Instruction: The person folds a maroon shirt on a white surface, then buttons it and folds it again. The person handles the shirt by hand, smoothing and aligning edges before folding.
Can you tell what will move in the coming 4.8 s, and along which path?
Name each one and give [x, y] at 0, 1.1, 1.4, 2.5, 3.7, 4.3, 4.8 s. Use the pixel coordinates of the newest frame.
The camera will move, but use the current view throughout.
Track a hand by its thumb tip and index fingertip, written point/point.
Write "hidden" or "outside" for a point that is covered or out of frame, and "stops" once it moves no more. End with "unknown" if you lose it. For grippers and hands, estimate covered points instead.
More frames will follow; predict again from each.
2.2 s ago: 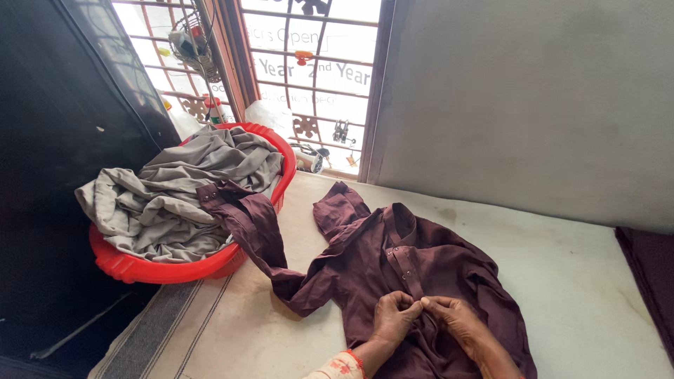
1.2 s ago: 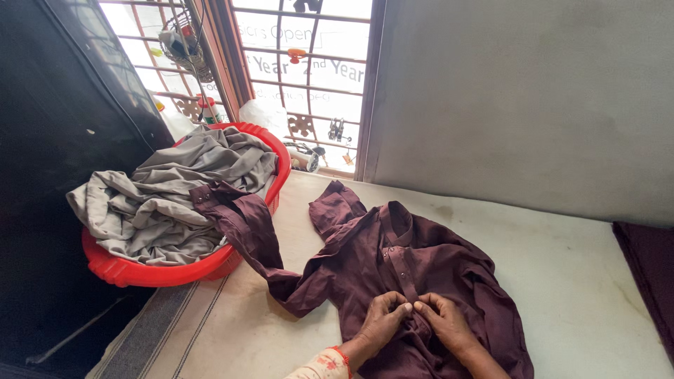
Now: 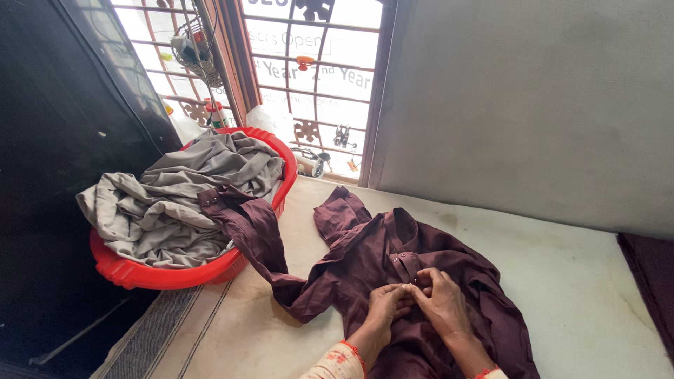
left hand: [405, 286]/[410, 288] [405, 288]/[408, 292] [404, 289]/[407, 292] [404, 297]/[406, 297] [398, 266]/[390, 265] [401, 275]/[401, 269] [403, 277]/[401, 274]
right hand: [411, 287]/[422, 276] [414, 289]/[415, 285] [415, 289]/[415, 285] [410, 297]/[410, 298] [416, 267]/[431, 261] [406, 269]/[415, 265] [419, 274]/[420, 278]

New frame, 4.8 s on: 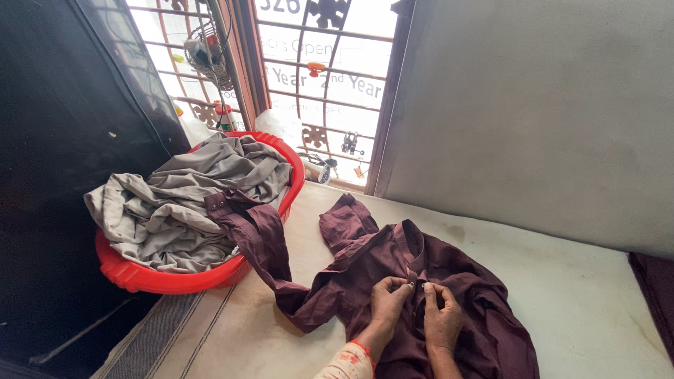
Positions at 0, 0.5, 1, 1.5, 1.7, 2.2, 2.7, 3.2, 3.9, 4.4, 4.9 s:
right hand: [427, 284]/[427, 288] [421, 287]/[423, 286] [416, 290]/[416, 287] [416, 288]/[413, 282] [417, 288]/[412, 283] [406, 287]/[404, 288] [405, 286]/[403, 289] [421, 282]/[419, 278] [409, 296]/[422, 278] [419, 290]/[420, 284] [418, 289]/[418, 284]

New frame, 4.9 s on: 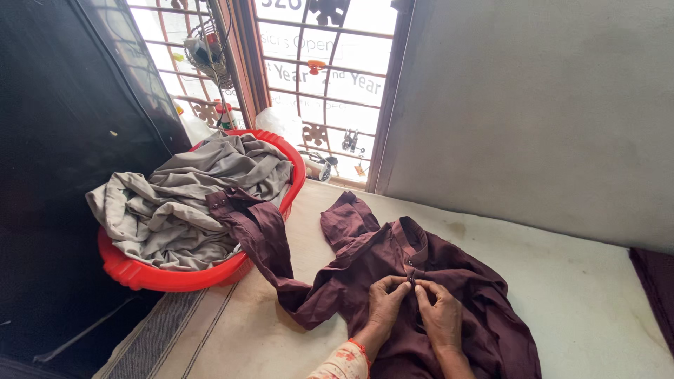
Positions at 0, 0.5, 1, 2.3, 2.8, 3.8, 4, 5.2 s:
maroon button-up shirt: [414, 294] [414, 292] [415, 292] [412, 290] [410, 281] [410, 280] [411, 283] [413, 296]
left hand: [408, 283]/[411, 280] [408, 285]/[411, 281] [408, 284]/[411, 282] [407, 284]/[406, 288] [401, 264]/[396, 260] [414, 243]/[414, 235] [415, 247]/[416, 246] [404, 253]/[414, 259]
right hand: [418, 286]/[418, 282] [417, 282]/[417, 282] [417, 281]/[419, 278] [407, 286]/[406, 282] [424, 265]/[433, 259] [433, 251]/[429, 245] [429, 260]/[428, 251] [440, 267]/[432, 264]

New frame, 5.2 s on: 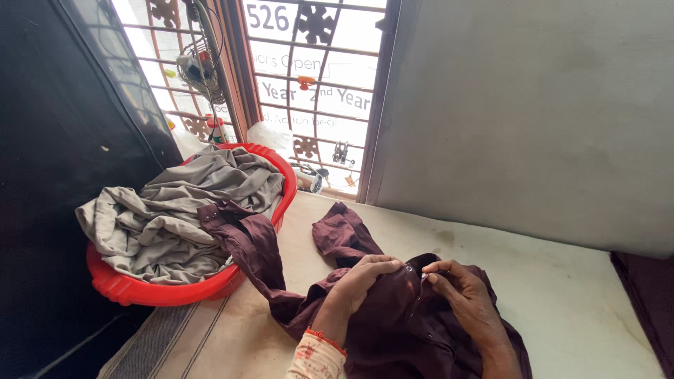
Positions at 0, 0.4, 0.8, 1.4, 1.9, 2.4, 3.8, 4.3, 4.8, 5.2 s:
left hand: [398, 263]/[407, 269] [401, 281]/[409, 283] [400, 280]/[410, 283] [400, 299]/[411, 291] [400, 282]/[406, 284] [412, 290]/[413, 289] [418, 290]/[411, 291] [419, 289]/[407, 287] [414, 289]/[409, 283] [410, 274]/[401, 264]
right hand: [432, 276]/[425, 273] [427, 285]/[422, 286] [431, 287]/[425, 288] [434, 285]/[426, 287] [430, 286]/[424, 284] [428, 288]/[422, 286] [425, 286]/[420, 284] [413, 290]/[412, 280] [413, 293]/[412, 286] [407, 281]/[410, 266]

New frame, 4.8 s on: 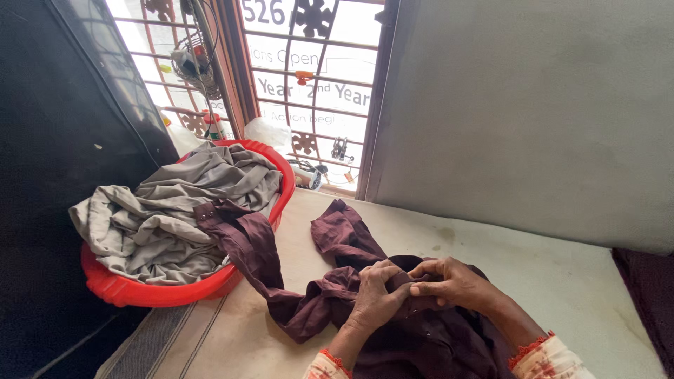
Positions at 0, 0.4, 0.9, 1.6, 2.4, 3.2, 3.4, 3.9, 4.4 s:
left hand: [411, 286]/[406, 280] [407, 272]/[398, 261] [359, 284]/[342, 255] [372, 273]/[368, 252] [389, 262]/[390, 256] [381, 280]/[378, 275] [383, 265]/[385, 260] [375, 254]/[378, 247] [394, 269]/[393, 251]
right hand: [410, 291]/[409, 284] [404, 278]/[407, 263] [384, 269]/[381, 252] [366, 292]/[377, 276] [396, 277]/[400, 257] [465, 275]/[476, 258] [415, 281]/[422, 259] [410, 279]/[421, 257] [450, 285]/[446, 262]

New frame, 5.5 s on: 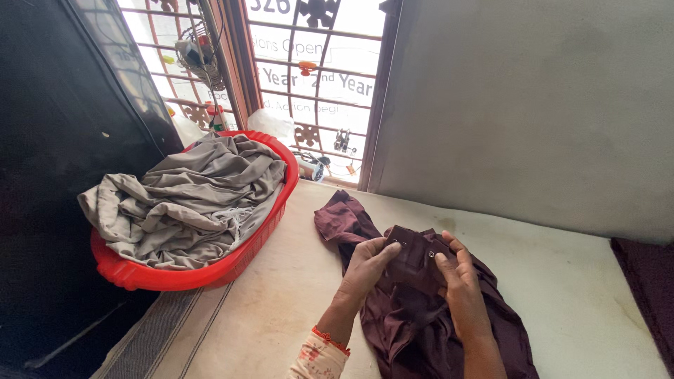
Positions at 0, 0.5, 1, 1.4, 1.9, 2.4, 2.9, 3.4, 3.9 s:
left hand: [398, 243]/[406, 246] [388, 247]/[384, 242] [401, 263]/[395, 244] [396, 250]/[394, 244] [409, 256]/[408, 250] [410, 263]/[409, 260] [410, 265]/[410, 259] [410, 261]/[408, 259] [403, 266]/[408, 256]
right hand: [441, 258]/[442, 239] [423, 276]/[430, 269] [420, 275]/[429, 274] [423, 269]/[429, 267] [423, 265]/[426, 262] [421, 264]/[425, 264] [426, 264]/[425, 260] [428, 259]/[425, 253] [415, 259]/[410, 256]

